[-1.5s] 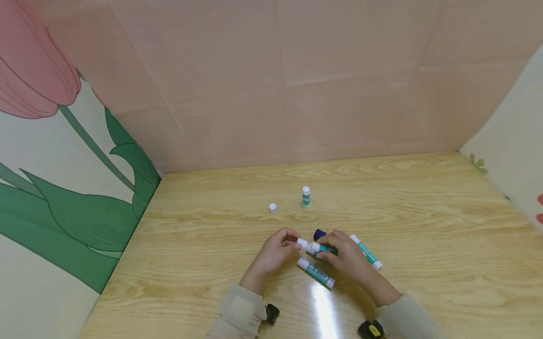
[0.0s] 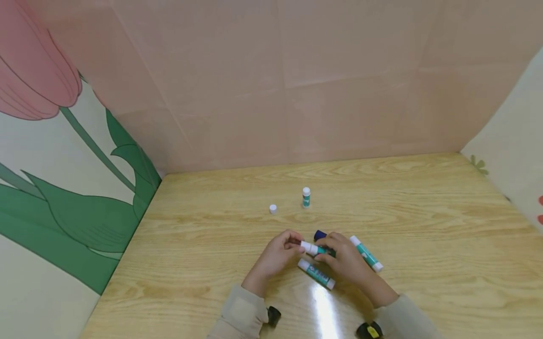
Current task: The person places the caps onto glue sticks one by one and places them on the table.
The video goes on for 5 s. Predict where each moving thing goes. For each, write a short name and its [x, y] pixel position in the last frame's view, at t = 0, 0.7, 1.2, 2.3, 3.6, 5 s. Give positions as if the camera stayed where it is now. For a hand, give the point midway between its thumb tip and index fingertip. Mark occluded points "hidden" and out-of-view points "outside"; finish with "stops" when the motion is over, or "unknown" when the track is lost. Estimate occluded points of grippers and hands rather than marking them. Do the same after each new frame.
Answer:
white glue stick cap: [305, 246] [306, 247] [307, 248] [308, 249] [314, 237] [322, 223]
green and white glue stick: [325, 251] [324, 251] [323, 253] [321, 253] [328, 241] [334, 227]
left hand: [318, 244] [319, 244] [319, 245] [321, 248] [317, 241] [309, 239]
right hand: [329, 252] [328, 252] [327, 253] [326, 253] [334, 240] [341, 226]

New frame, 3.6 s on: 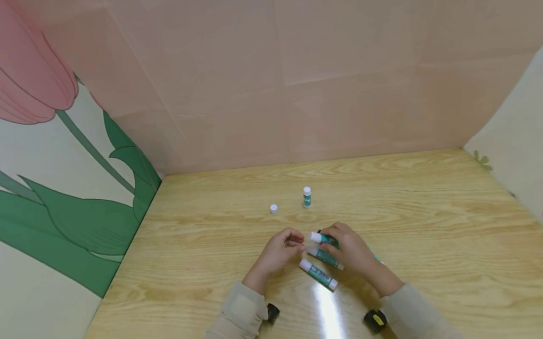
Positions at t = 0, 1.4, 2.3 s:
white glue stick cap: [316, 237] [323, 222] [322, 224]
green and white glue stick: [329, 241] [336, 227] [334, 228]
left hand: [318, 242] [310, 239] [300, 232]
right hand: [335, 240] [343, 225] [342, 228]

